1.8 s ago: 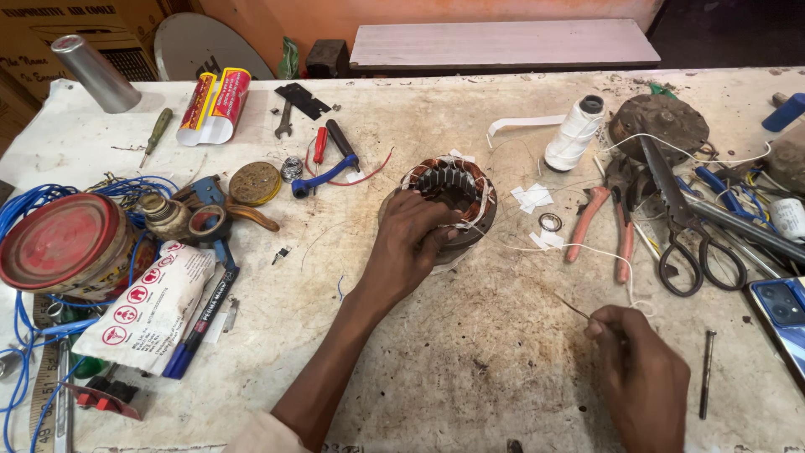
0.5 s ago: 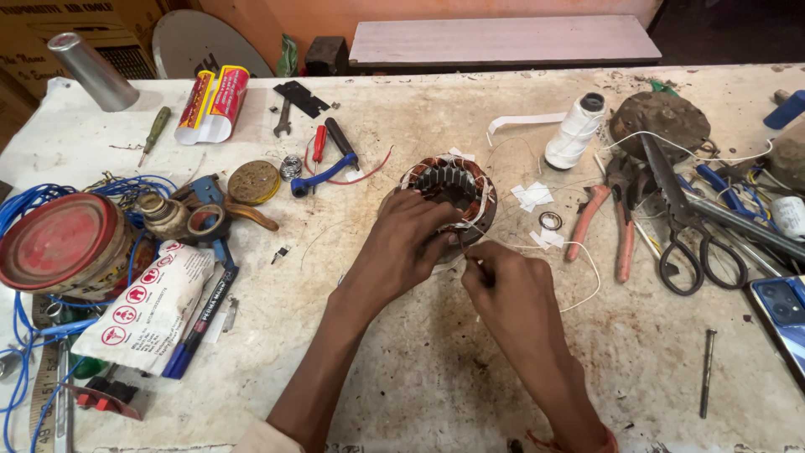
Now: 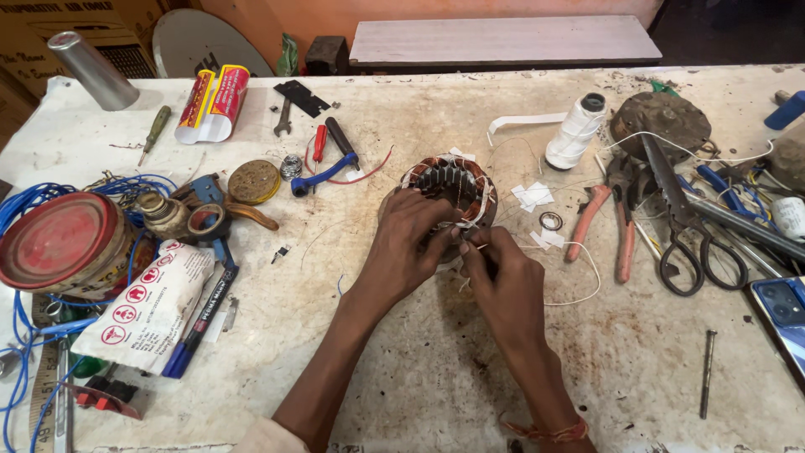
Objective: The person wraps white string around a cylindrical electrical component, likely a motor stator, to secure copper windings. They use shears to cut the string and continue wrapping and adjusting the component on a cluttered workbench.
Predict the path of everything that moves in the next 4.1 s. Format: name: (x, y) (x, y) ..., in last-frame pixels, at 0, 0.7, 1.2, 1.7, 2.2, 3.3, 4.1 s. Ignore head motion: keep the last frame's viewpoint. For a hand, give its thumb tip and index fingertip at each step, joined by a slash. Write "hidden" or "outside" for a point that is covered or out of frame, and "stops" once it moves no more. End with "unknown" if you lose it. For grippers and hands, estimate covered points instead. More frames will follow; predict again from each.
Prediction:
white binding string: (581, 252) (583, 254) (495, 244) (506, 249) (494, 262) (598, 272) (481, 214)
right hand: (466, 247)/(472, 244) (456, 188)/(465, 186) outside/(522, 13) (526, 180)/(527, 177) (475, 204)/(469, 197) (480, 215)/(476, 199) (454, 162)/(449, 183)

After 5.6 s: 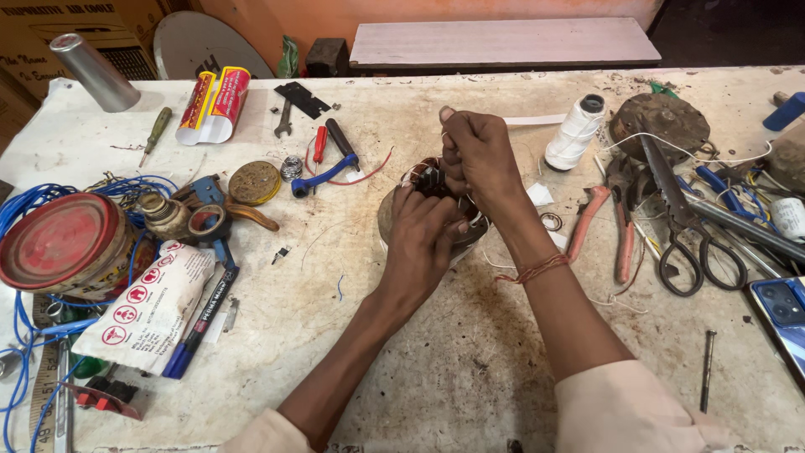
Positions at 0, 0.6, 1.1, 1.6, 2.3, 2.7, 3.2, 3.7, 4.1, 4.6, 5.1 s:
white binding string: (491, 258) (486, 239) (509, 287) (534, 295) (534, 295) (553, 305) (534, 310) (493, 281) (456, 241) (493, 288) (485, 256)
copper wire lacing needle: hidden hidden hidden hidden hidden (638, 329) (556, 284) (500, 253) (476, 244) (552, 175) (687, 51)
left hand: (459, 224)/(452, 224) (458, 230)/(451, 211) (466, 222)/(456, 218) (442, 227)/(433, 223) (447, 228)/(437, 215) (454, 262)/(437, 216) (448, 250)/(441, 214) (449, 252)/(440, 219) (449, 249)/(441, 211) (458, 244)/(440, 213) (460, 246)/(449, 210)
right hand: (445, 108)/(457, 147) (441, 124)/(448, 161) (527, 323)/(527, 333) (611, 286)/(604, 272) (609, 300)/(632, 291) (650, 373)/(664, 364) (581, 321)/(594, 314) (526, 281)/(528, 278) (482, 251)/(479, 252) (451, 191)/(460, 185) (663, 106)/(653, 125)

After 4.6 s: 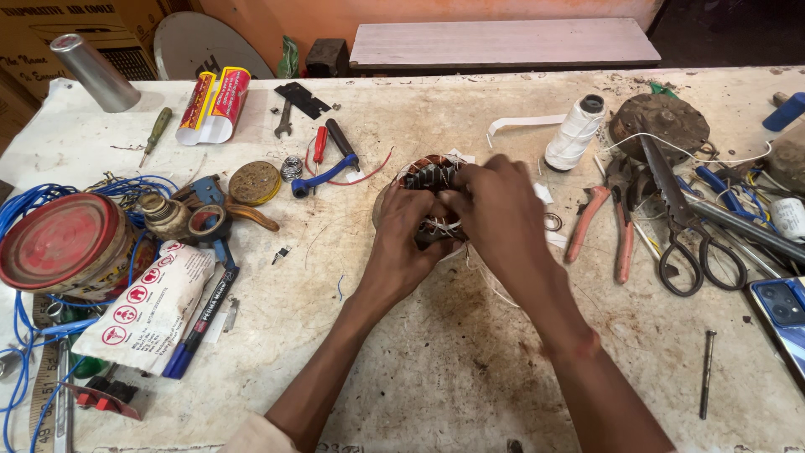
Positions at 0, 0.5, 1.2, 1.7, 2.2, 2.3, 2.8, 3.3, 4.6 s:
motor stator with copper windings: (439, 201) (442, 200) (440, 200) (442, 199) (442, 199) (443, 199) (453, 199) (456, 199) (460, 211)
white binding string: (493, 289) (485, 258) (481, 276) (486, 270) (505, 258) (528, 267) (553, 299) (478, 238) (507, 240)
copper wire lacing needle: (552, 176) (687, 52) (569, 216) (519, 286) (511, 271) (506, 282) hidden hidden hidden
left hand: (457, 245)/(440, 214) (459, 247)/(448, 211) (459, 247)/(450, 205) (458, 248)/(449, 203) (460, 247)/(447, 213) (460, 248)/(447, 214) (459, 254)/(453, 216) (458, 249)/(458, 209) (454, 227)/(462, 213)
right hand: (451, 192)/(460, 186) (663, 107)/(653, 126) (464, 211)/(486, 206) (493, 222)/(483, 214) (562, 300)/(548, 303) (611, 325)/(605, 338) (602, 293)/(601, 276) (489, 263)/(479, 247) (406, 159)/(428, 191)

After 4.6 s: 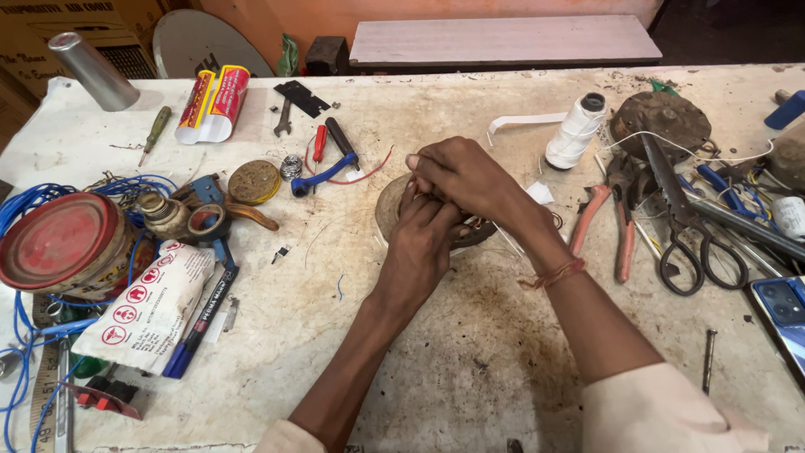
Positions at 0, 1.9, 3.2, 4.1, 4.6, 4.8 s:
white binding string: (508, 239) (551, 339) (499, 285) (493, 250) (476, 257) (506, 282)
copper wire lacing needle: hidden hidden (535, 235) (496, 254) hidden hidden
left hand: (454, 227)/(463, 213) (479, 228)/(468, 220) (470, 224)/(470, 214) (468, 225)/(473, 209) (471, 224)/(462, 191) (472, 224)/(459, 193)
right hand: (407, 159)/(429, 190) (624, 415)/(615, 427) (540, 240)/(531, 238) (497, 269)/(494, 255) (481, 279)/(470, 248) (504, 223)/(502, 210)

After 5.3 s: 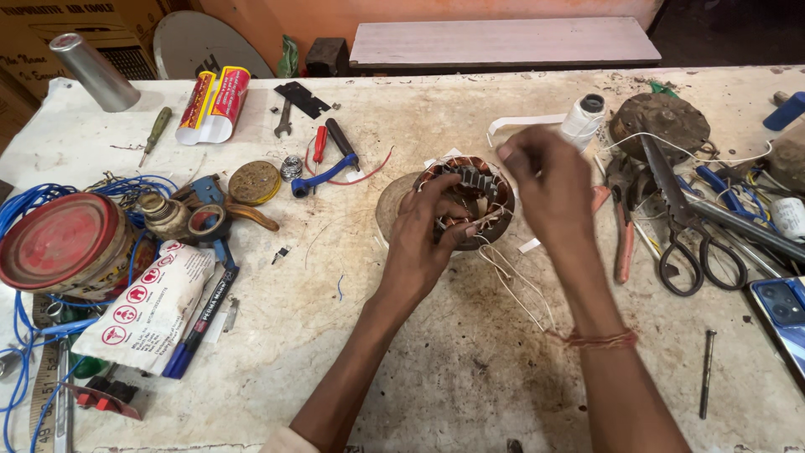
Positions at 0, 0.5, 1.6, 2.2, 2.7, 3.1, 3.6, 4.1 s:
white binding string: (516, 283) (509, 276) (572, 293) (591, 300) (484, 242) (484, 242) (484, 241) (534, 247)
left hand: (472, 228)/(456, 176) (471, 228)/(452, 171) (467, 229)/(474, 213) stops
right hand: (491, 158)/(494, 163) (502, 134)/(501, 142) (465, 260)/(482, 229) (507, 238)/(510, 231) (510, 230)/(470, 259) (496, 251)/(471, 254) (485, 261)/(483, 259) (609, 271)/(601, 268)

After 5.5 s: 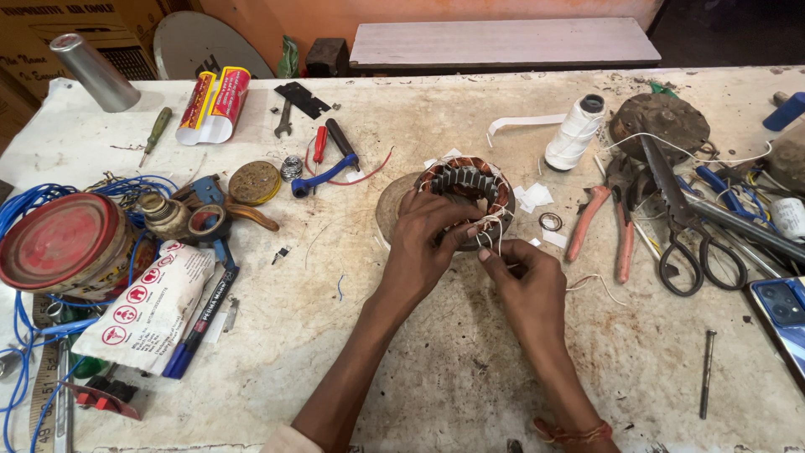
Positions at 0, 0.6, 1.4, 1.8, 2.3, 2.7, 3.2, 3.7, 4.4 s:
white binding string: (496, 239) (506, 244) (498, 249) (535, 278) (501, 230) (604, 189) (496, 222) (488, 227) (518, 277)
right hand: (483, 256)/(486, 259) (521, 264)/(510, 259) (532, 285)/(537, 245) (668, 233)/(679, 213) (503, 246)/(507, 244) (631, 191)/(623, 195) (500, 252)/(510, 208) (505, 231)/(494, 225) (436, 161)/(452, 189)

